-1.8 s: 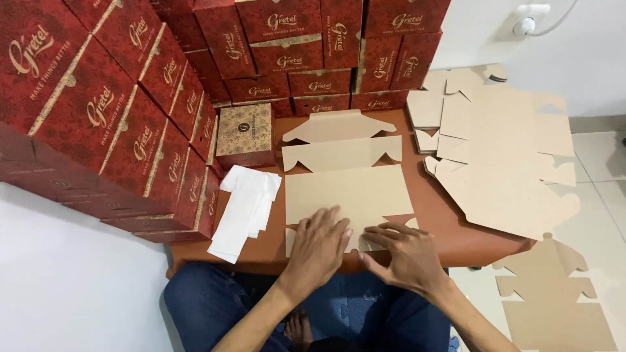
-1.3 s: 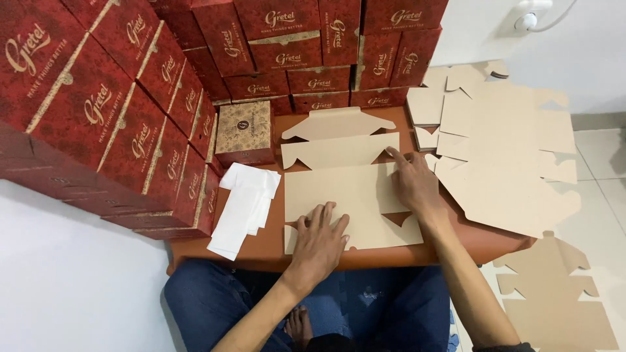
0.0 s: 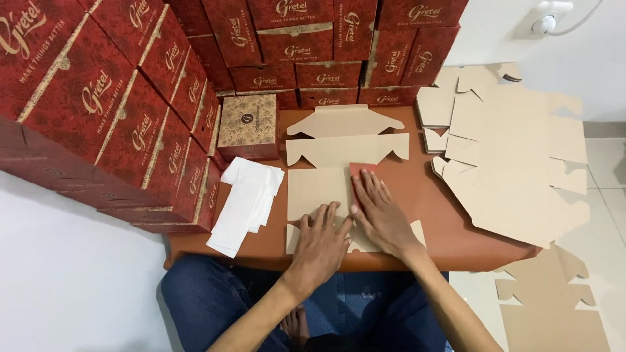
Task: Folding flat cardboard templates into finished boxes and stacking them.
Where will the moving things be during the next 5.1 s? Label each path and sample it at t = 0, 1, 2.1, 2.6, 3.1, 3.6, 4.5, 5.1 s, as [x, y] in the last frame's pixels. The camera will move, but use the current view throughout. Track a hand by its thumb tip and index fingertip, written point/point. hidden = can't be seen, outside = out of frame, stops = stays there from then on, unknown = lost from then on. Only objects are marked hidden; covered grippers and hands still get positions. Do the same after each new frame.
red and tan cardboard box template: [347, 181] [347, 177] [348, 177] [348, 178] [347, 177] [350, 179] [353, 197] [349, 189]
left hand: [347, 235]/[349, 219] [302, 164]/[302, 161] [341, 209]/[339, 184] [343, 217]/[337, 181] [341, 217]/[332, 180] [319, 215]/[320, 180] [303, 211]/[304, 183] [299, 209]/[293, 186]
right hand: [351, 205]/[353, 176] [343, 206]/[351, 178] [355, 207]/[352, 180] [349, 208]/[351, 181] [354, 204]/[351, 177] [405, 141]/[413, 122] [421, 186]/[415, 175] [406, 172]/[412, 157]

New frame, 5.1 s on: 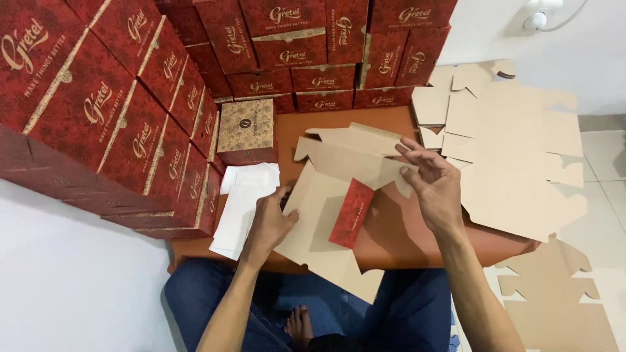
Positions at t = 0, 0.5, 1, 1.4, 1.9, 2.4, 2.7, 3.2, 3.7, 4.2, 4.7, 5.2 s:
red and tan cardboard box template: [344, 191] [372, 163] [385, 164] [378, 169] [378, 167] [381, 163] [380, 161] [379, 160] [378, 160] [379, 160] [380, 160] [372, 158]
left hand: [296, 212]/[290, 189] [323, 158]/[328, 141] [330, 143]/[328, 112] [304, 250]/[321, 207] [321, 197]/[323, 192] [343, 184]/[350, 177] [347, 184]/[351, 172] [354, 189]/[349, 184] stops
right hand: [400, 172]/[405, 157] [435, 173]/[437, 173] [418, 207]/[418, 193] [379, 197]/[373, 169] [368, 185]/[365, 183] [367, 186]/[365, 185] [368, 186]/[363, 185] [366, 190]/[360, 174] [431, 206]/[403, 183] [435, 207]/[409, 202] [399, 186]/[398, 179] [380, 185]/[382, 179]

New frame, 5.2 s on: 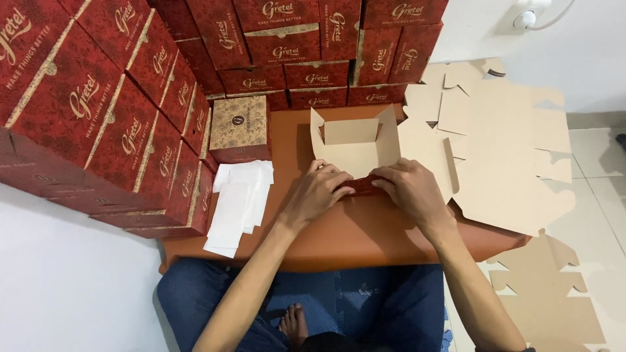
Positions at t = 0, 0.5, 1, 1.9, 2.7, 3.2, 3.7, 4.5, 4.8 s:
red and tan cardboard box template: [368, 156] [366, 157] [363, 157] [360, 157] [358, 178] [349, 169] [344, 163] [350, 157] [349, 158]
left hand: [349, 190]/[349, 185] [350, 190]/[348, 186] [350, 191]/[348, 187] [346, 199]/[349, 190] [328, 170]/[328, 159] [300, 174]/[303, 156] [325, 196]/[326, 193] [345, 187]/[348, 181] [341, 188]/[348, 174]
right hand: [376, 183]/[378, 178] [371, 188]/[375, 180] [365, 192]/[372, 185] [362, 188]/[365, 191] [394, 188]/[392, 177] [389, 150]/[377, 146] [378, 137]/[365, 137] [378, 189]/[387, 186] [386, 182]/[395, 183]

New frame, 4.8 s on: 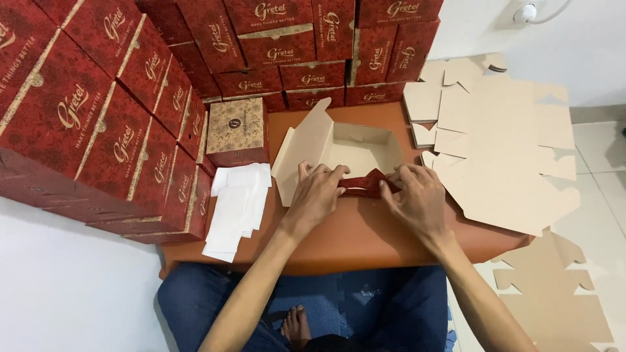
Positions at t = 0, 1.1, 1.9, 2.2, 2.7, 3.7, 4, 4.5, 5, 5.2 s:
red and tan cardboard box template: [347, 158] [349, 159] [347, 158] [348, 158] [348, 158] [347, 160] [347, 178] [345, 180] [345, 162] [342, 159]
left hand: [339, 189]/[346, 175] [309, 182]/[335, 184] [334, 181]/[332, 176] [339, 182]/[339, 174] [342, 183]/[342, 179] [337, 187]/[342, 189] [308, 197]/[311, 200] [287, 155]/[287, 135] [289, 142]/[284, 139] [288, 143]/[277, 119]
right hand: [384, 183]/[393, 183] [367, 189]/[370, 179] [366, 192]/[370, 181] [368, 191]/[369, 180] [364, 192]/[374, 185] [378, 166]/[374, 151] [383, 165]/[382, 168] [410, 146]/[409, 137] [403, 133]/[409, 116] [398, 137]/[411, 110]

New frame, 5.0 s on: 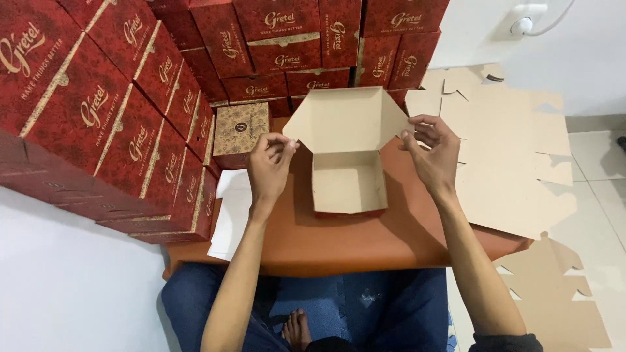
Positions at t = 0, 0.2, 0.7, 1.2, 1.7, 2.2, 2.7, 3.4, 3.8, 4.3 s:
red and tan cardboard box template: [347, 164] [345, 161] [342, 168] [345, 172] [346, 174] [348, 175] [346, 175] [342, 177] stops
left hand: [292, 144]/[287, 141] [291, 146]/[281, 121] [304, 167]/[303, 157] [310, 171]/[302, 153] [312, 181]/[308, 147] [313, 191]/[314, 151] [312, 195]/[311, 152] [324, 204]/[329, 170] [319, 201]/[328, 174] [315, 198]/[326, 174]
right hand: [405, 136]/[411, 119] [400, 140]/[412, 114] [388, 163]/[391, 129] [384, 168]/[384, 144] [379, 180]/[374, 166] [377, 186]/[386, 144] [380, 191]/[372, 151] [362, 200]/[366, 154] [366, 192]/[360, 162] [367, 197]/[361, 166]

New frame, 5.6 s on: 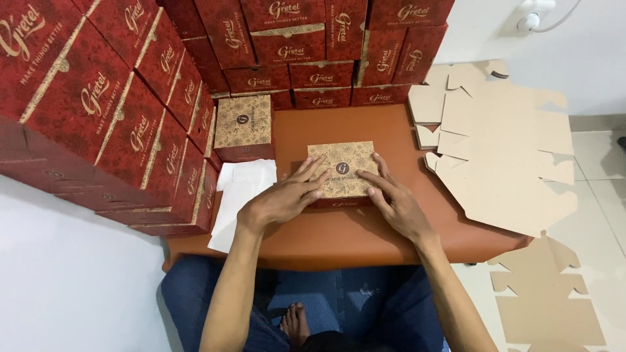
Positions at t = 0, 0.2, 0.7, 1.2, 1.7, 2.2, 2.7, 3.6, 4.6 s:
red and tan cardboard box template: [342, 174] [342, 175] [345, 173] [343, 174] [342, 173] [349, 173] [348, 157] [347, 143] [341, 157]
left hand: [321, 195]/[329, 173] [319, 195]/[330, 172] [342, 206]/[341, 153] [335, 208]/[336, 156] [343, 201]/[348, 148] [349, 164]/[352, 132] [360, 155]/[341, 125] [329, 85]/[339, 69] [247, 216]/[239, 199]
right hand: [370, 190]/[357, 172] [367, 190]/[359, 168] [353, 209]/[377, 143] [360, 206]/[375, 133] [359, 208]/[374, 134] [359, 204]/[383, 129] [361, 191]/[357, 182] [345, 208]/[335, 199] [354, 191]/[348, 180]

